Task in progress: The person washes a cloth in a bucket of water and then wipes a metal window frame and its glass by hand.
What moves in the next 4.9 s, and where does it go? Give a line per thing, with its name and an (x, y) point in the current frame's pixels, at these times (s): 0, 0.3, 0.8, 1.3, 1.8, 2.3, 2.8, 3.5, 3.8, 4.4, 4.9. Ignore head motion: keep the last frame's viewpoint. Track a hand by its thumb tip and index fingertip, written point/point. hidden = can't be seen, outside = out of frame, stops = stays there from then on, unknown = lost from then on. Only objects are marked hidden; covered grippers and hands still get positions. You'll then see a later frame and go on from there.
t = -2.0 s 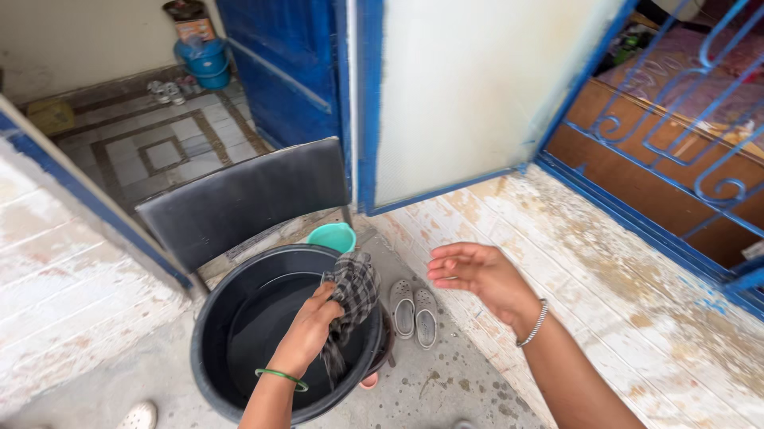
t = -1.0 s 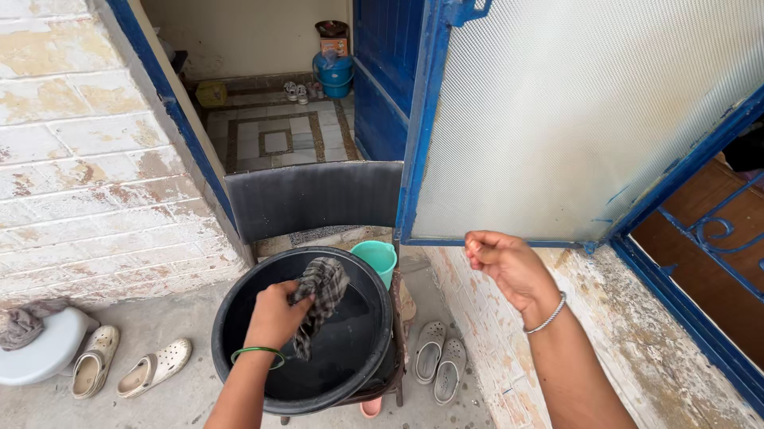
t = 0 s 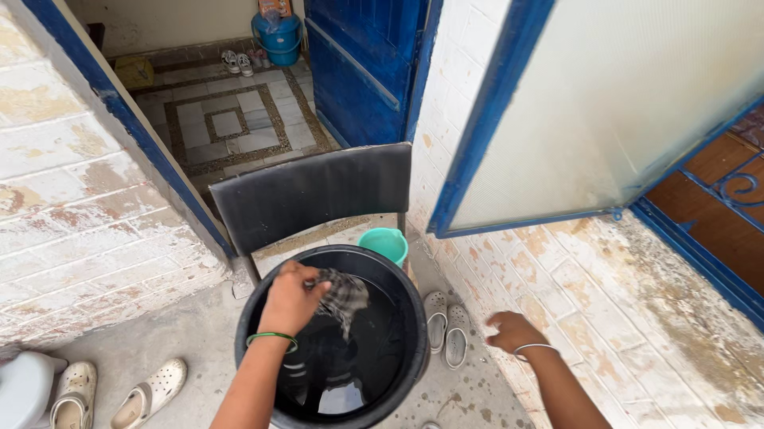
grey and black checkered cloth: (341, 296) (329, 323) (367, 311) (366, 301) (357, 295) (347, 288) (379, 286) (368, 277) (354, 275) (343, 281) (353, 282)
left hand: (327, 284)/(317, 277) (338, 304)/(327, 296) (146, 262)/(156, 258) outside (243, 311)/(243, 296) (323, 290)/(321, 288) (99, 269)/(100, 269) (23, 413)/outside (87, 360)/(39, 323) (122, 334)/(110, 327) (145, 342)/(88, 290)
right hand: (485, 340)/(486, 323) (342, 329)/(338, 276) (383, 299)/(379, 285) (383, 287)/(381, 274) (392, 272)/(379, 267) (400, 265)/(383, 260) (400, 253)/(385, 247) (386, 247)/(378, 241) (381, 249)/(374, 243) stops

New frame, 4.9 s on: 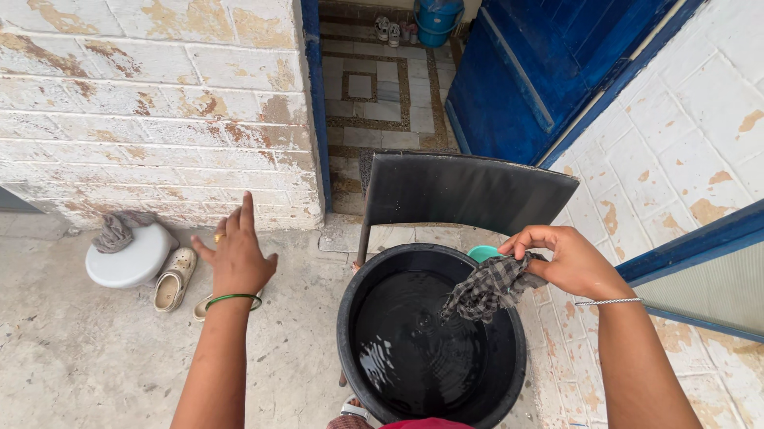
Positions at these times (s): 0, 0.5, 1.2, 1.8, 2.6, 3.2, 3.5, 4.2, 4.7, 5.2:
grey and black checkered cloth: (492, 286) (482, 275) (427, 250) (422, 303) (418, 313) (419, 304) (423, 312) stops
left hand: (276, 259)/(249, 199) (444, 275)/(439, 268) (355, 188)/(355, 202) (369, 277)/(360, 274) (398, 335)/(395, 294) (378, 282)/(377, 285) (400, 288)/(400, 274) (440, 242)/(441, 235) (493, 247)/(496, 235) (468, 216)/(469, 221)
right hand: (522, 267)/(520, 261) (523, 261)/(517, 249) (527, 272)/(534, 267) (491, 345)/(483, 323) (431, 332)/(437, 301) (461, 309)/(461, 307) (481, 293)/(478, 291) (491, 243)/(488, 239) (515, 190)/(510, 186) (600, 174)/(592, 169)

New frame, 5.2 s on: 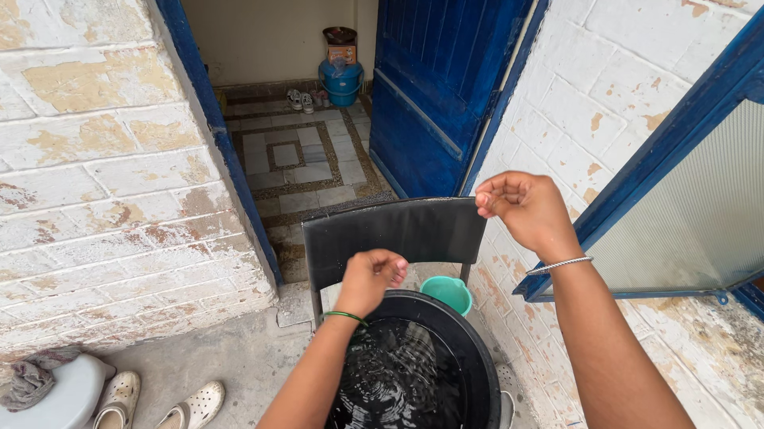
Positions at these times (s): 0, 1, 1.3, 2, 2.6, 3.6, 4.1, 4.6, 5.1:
grey and black checkered cloth: (396, 363) (396, 363) (396, 363) (396, 363) (396, 363) (418, 367) (413, 382) (422, 327) (405, 364)
left hand: (401, 263)/(404, 266) (186, 397)/(168, 415) (144, 375)/(156, 397) (232, 365)/(231, 371) (216, 396)/(249, 396) (271, 390)/(265, 381) (325, 371)/(326, 355) (381, 347)/(381, 329) (354, 387)/(363, 377)
right hand: (486, 198)/(479, 196) (437, 297)/(432, 284) (407, 301)/(402, 288) (401, 335)/(396, 331) (384, 394)/(382, 401) (440, 388)/(437, 365) (422, 375)/(427, 368) (444, 316)/(448, 290) (454, 368)/(449, 350)

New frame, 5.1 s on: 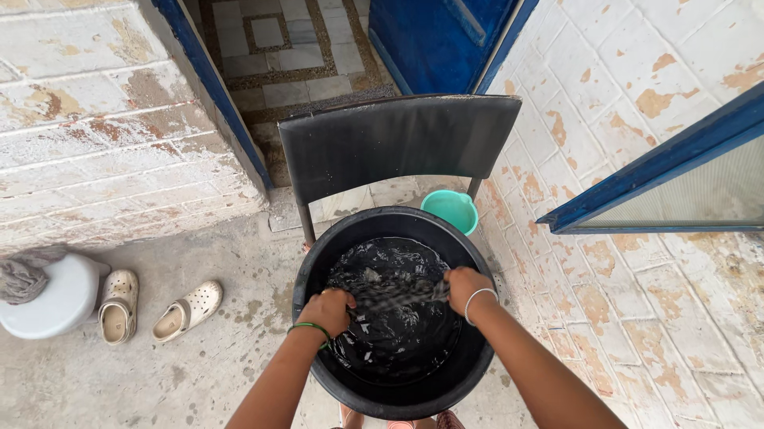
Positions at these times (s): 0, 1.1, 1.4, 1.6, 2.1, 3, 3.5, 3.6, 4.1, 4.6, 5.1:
grey and black checkered cloth: (398, 293) (425, 290) (413, 293) (414, 293) (398, 306) (403, 277) (452, 318) (491, 345) outside outside outside
left hand: (342, 311)/(352, 302) (401, 285)/(417, 285) (403, 262)/(413, 264) (404, 255)/(395, 258) (394, 280)/(400, 293) (401, 266)/(394, 287) (434, 272)/(427, 275) (479, 303)/(466, 291) outside outside outside
right hand: (449, 298)/(446, 280) (437, 286)/(439, 274) (436, 266)/(427, 258) (433, 263)/(412, 264) (409, 255)/(405, 282) (411, 254)/(401, 272) (455, 324)/(456, 290) (491, 339)/(493, 319) outside outside outside

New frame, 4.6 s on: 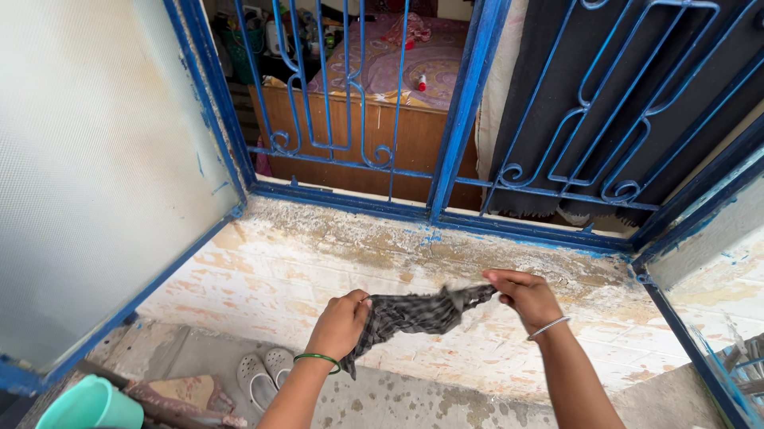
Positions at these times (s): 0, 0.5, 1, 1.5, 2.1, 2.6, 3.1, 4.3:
grey and black checkered cloth: (412, 315) (350, 303) (375, 276) (429, 242) (484, 132) (493, 29) outside outside
left hand: (368, 303)/(367, 301) (367, 258)/(371, 262) (370, 275)/(364, 251) (432, 229)/(444, 192) (429, 90)/(422, 88) (430, 85)/(424, 73) (429, 54)/(427, 47) outside
right hand: (491, 278)/(486, 276) (380, 305)/(389, 272) (406, 265)/(407, 262) (419, 270)/(439, 210) (483, 136)/(510, 105) (485, 2)/outside outside outside

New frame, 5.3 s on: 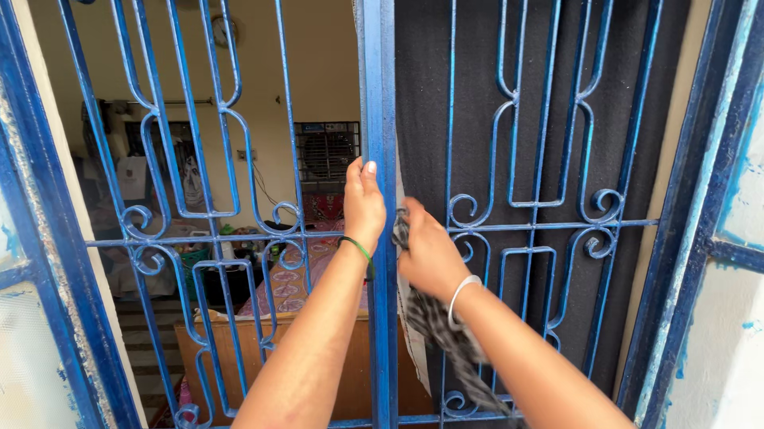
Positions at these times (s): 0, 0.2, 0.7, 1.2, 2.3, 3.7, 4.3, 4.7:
grey and black checkered cloth: (432, 304) (413, 278) (439, 297) (419, 281) (388, 310) outside (408, 395) (409, 296)
left hand: (370, 164)/(369, 157) (372, 165)/(372, 158) (376, 165)/(376, 162) (377, 168)/(374, 164) (374, 171)/(374, 161) (373, 379)/(402, 399) (355, 395)/(355, 380) (345, 324)/(342, 306)
right hand: (412, 250)/(408, 199) (407, 235)/(397, 192) (426, 241)/(430, 228) (429, 247)/(414, 218) (390, 308)/(410, 283) (441, 390)/(412, 389) (445, 337)/(435, 349) (397, 302)/(432, 253)

